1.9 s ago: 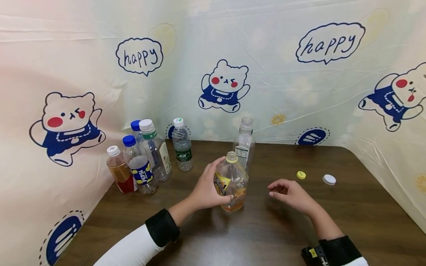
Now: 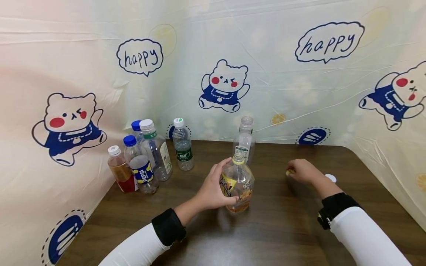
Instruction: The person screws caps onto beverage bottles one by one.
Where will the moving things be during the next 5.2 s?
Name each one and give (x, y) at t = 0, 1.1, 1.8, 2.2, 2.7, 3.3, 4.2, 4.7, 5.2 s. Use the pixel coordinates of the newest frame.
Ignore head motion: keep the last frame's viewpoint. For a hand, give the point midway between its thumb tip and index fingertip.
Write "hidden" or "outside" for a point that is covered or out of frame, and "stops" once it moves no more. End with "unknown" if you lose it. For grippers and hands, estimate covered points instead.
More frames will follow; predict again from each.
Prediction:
iced tea bottle with yellow label: (238, 185) (242, 187) (244, 188) (242, 189) (243, 189) (242, 188) (242, 190) stops
yellow bottle cap: (289, 172) (244, 156) (245, 156) (245, 159) (244, 159) (244, 162) stops
left hand: (234, 179) (238, 181) (240, 181) (239, 183) (239, 182) (239, 182) (239, 184) stops
right hand: (288, 174) (241, 161) (241, 160) (240, 163) (242, 163) (242, 164) (241, 167) stops

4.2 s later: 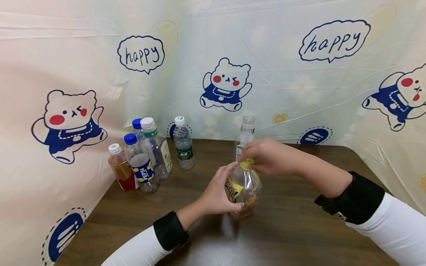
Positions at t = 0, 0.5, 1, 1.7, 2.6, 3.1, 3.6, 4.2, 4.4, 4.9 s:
iced tea bottle with yellow label: (244, 190) (245, 191) (245, 192) (245, 193) (245, 193) (244, 192) (236, 191) (232, 193) (229, 192) (211, 180)
yellow bottle cap: (246, 163) (248, 163) (247, 165) (248, 168) (247, 166) (248, 165) (239, 163) (233, 164) (230, 164) (209, 152)
left hand: (240, 184) (242, 185) (242, 186) (242, 187) (242, 186) (241, 186) (233, 184) (228, 186) (226, 185) (207, 174)
right hand: (243, 167) (244, 166) (244, 168) (247, 169) (246, 167) (251, 167) (263, 167) (267, 179) (265, 182) (264, 188)

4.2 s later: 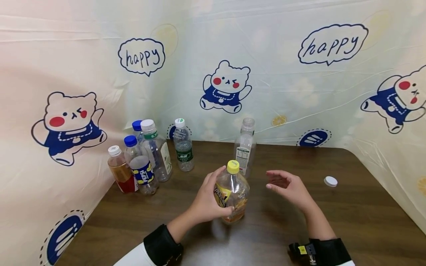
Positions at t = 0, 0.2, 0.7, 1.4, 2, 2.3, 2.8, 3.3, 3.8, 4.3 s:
iced tea bottle with yellow label: (232, 195) (229, 194) (211, 182) (182, 168) (184, 161) stops
yellow bottle cap: (233, 166) (230, 166) (209, 154) (178, 140) (179, 137) stops
left hand: (228, 188) (226, 187) (207, 176) (178, 160) (180, 155) (181, 154) (181, 155) (199, 154) (243, 143) (247, 142)
right hand: (267, 181) (265, 184) stops

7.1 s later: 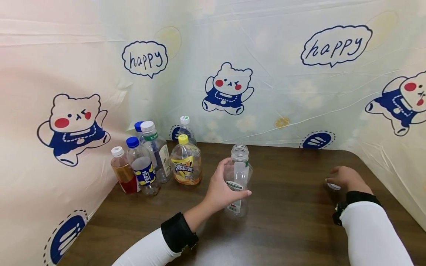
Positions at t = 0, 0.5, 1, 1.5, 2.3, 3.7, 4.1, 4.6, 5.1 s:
clear square bottle with white label: (238, 183) (239, 182) (239, 183) (239, 183) (243, 185) (245, 184) stops
white bottle cap: (333, 185) (331, 183) (329, 182) (290, 159) (253, 144) (250, 151) stops
left hand: (240, 175) (241, 175) (242, 176) (241, 176) (245, 177) (248, 177) stops

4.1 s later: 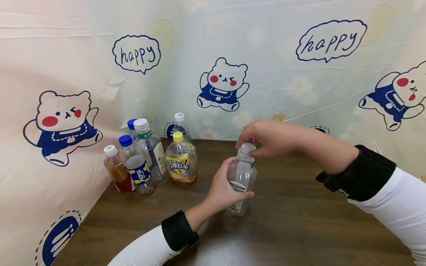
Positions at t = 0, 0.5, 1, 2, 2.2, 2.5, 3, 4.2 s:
right hand: (242, 154) (241, 152) (243, 156) (243, 155) (241, 152) (240, 153) (245, 150) (261, 166)

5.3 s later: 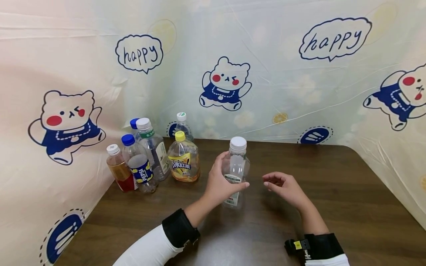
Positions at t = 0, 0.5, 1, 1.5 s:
clear square bottle with white label: (235, 174) (226, 154) (220, 148) (215, 140)
white bottle cap: (238, 144) (226, 124) (220, 120) (213, 113)
left hand: (237, 167) (226, 146) (220, 140) (215, 132)

